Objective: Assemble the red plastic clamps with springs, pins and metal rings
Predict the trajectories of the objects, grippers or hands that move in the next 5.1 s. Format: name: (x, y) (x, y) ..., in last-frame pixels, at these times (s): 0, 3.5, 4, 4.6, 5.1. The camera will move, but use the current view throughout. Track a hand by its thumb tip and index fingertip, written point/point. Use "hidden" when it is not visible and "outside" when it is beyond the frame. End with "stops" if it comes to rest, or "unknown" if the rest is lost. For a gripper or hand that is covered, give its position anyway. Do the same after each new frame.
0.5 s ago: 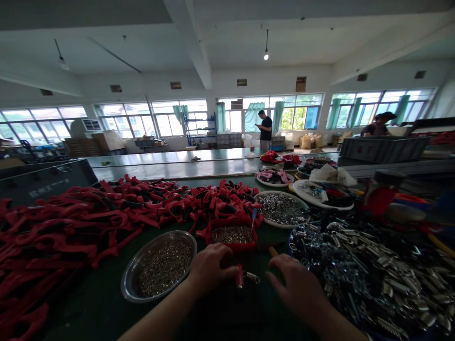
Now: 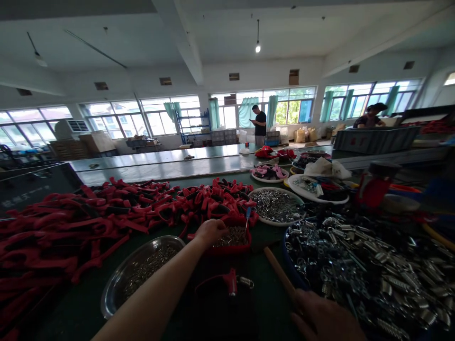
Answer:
red clamp half with spring: (230, 280) hidden (249, 278) (244, 331) (245, 332)
red plastic clamp half: hidden (25, 247) (235, 303) (209, 314) (219, 305)
wooden-handled hammer: (286, 281) outside stops
left hand: (227, 231)/(225, 230) (33, 220)/(44, 222) (191, 317)/(205, 307) (208, 297)/(220, 278) (222, 304)/(227, 281)

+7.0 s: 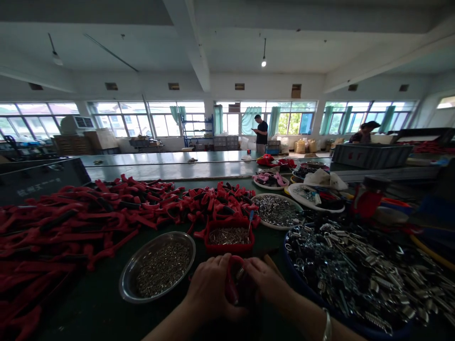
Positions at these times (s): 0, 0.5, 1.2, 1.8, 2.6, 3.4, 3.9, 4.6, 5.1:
wooden-handled hammer: (280, 277) (280, 277) (280, 277) hidden hidden (276, 274) (277, 291) (278, 286) (281, 287)
left hand: (244, 314)/(234, 255) (232, 267)/(226, 241) (223, 231)/(221, 228) (232, 260)/(229, 263) (242, 313)/(235, 271) (241, 316)/(235, 259) (239, 315)/(231, 250) (241, 320)/(231, 252) (233, 299)/(234, 275)
right hand: (244, 255)/(240, 261) (226, 232)/(228, 226) (238, 229)/(236, 229) (257, 268)/(246, 259) (248, 258)/(248, 266) (273, 287)/(268, 270) (285, 318)/(272, 278) (288, 314)/(274, 277) (264, 294)/(250, 272)

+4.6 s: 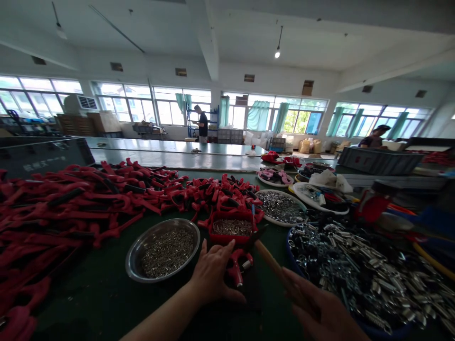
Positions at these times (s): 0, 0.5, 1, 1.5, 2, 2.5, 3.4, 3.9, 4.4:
red plastic clamp half: (237, 258) (239, 266) (227, 264) stops
small blue-handled tool: (253, 211) (253, 211) (253, 211) (254, 212) (240, 225) (247, 239) (250, 240) (241, 238) (253, 239)
left hand: (244, 308)/(236, 244) (239, 288)/(239, 266) unknown
right hand: (293, 307)/(280, 271) (269, 287)/(255, 265) (243, 257)/(242, 260) (251, 209)/(254, 207) (239, 233)/(236, 239) (236, 247)/(235, 255) (237, 250)/(236, 257) (232, 245)/(231, 254) (239, 247)/(238, 254)

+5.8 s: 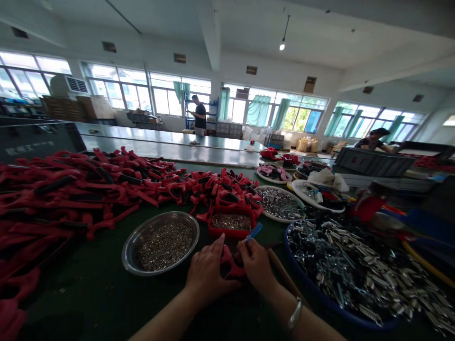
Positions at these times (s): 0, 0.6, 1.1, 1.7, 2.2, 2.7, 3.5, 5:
red clamp half with spring: (234, 270) (234, 271) (236, 271) (234, 271) (234, 271) (236, 272) (212, 267) (237, 272)
red plastic clamp half: (227, 258) (228, 258) (229, 258) (226, 257) (226, 257) (226, 259) (216, 289) (230, 265)
small blue-handled tool: (254, 232) (251, 230) (244, 230) (249, 228) (245, 231) (247, 215) (221, 223) (221, 223)
left hand: (238, 285)/(224, 236) (238, 281)/(225, 235) (238, 282)/(225, 233) (236, 277)/(224, 242) (232, 281)/(222, 242) (232, 283)/(223, 243) (172, 235)/(174, 236) (229, 255)/(230, 256)
right hand: (240, 242)/(239, 250) (237, 240)/(236, 249) (231, 240)/(232, 250) (236, 240)/(236, 248) (234, 246)/(232, 254) (240, 227)/(240, 237) (175, 238)/(179, 232) (251, 251)/(253, 248)

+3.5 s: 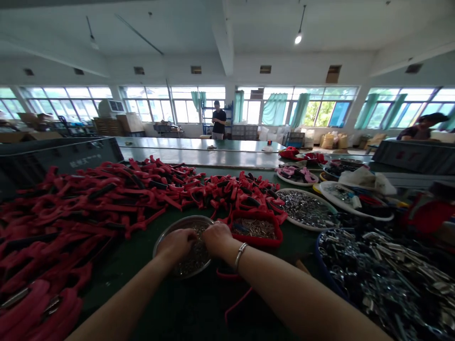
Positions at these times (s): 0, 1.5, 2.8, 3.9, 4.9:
red clamp half with spring: (235, 276) (261, 283) stops
red plastic clamp half: (240, 300) (253, 275) stops
left hand: (195, 239)/(196, 240) (252, 264)/(253, 265) stops
right hand: (198, 243)/(201, 237) (276, 262)/(278, 258) (274, 264)/(270, 267) (279, 257)/(272, 257) (273, 262)/(270, 264)

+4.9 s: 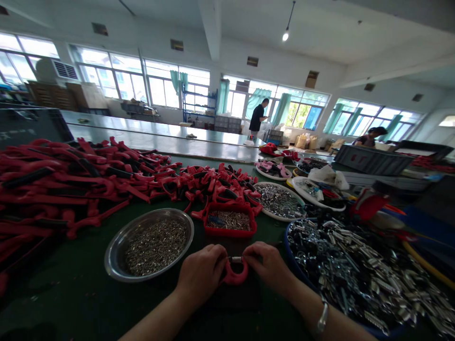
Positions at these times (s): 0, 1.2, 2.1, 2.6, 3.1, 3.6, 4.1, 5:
red plastic clamp half: (227, 268) (227, 270) (224, 264) (221, 261) (220, 262) (223, 266) (227, 272) (227, 262)
wooden-handled hammer: hidden hidden (288, 284) (288, 284) (288, 284) (288, 284) (288, 284) (297, 296)
left hand: (223, 258)/(225, 258) (225, 256)/(227, 258) (225, 240)/(226, 244) (214, 257)/(217, 258) (210, 256)/(216, 260) (221, 257)/(229, 245) (225, 262)/(235, 243) (229, 284)/(239, 271)
right hand: (246, 253)/(243, 256) (251, 264)/(241, 262) (238, 253)/(231, 256) (238, 269)/(226, 269) (235, 266)/(226, 268) (243, 293)/(225, 267) (245, 292)/(231, 271) (315, 332)/(298, 300)

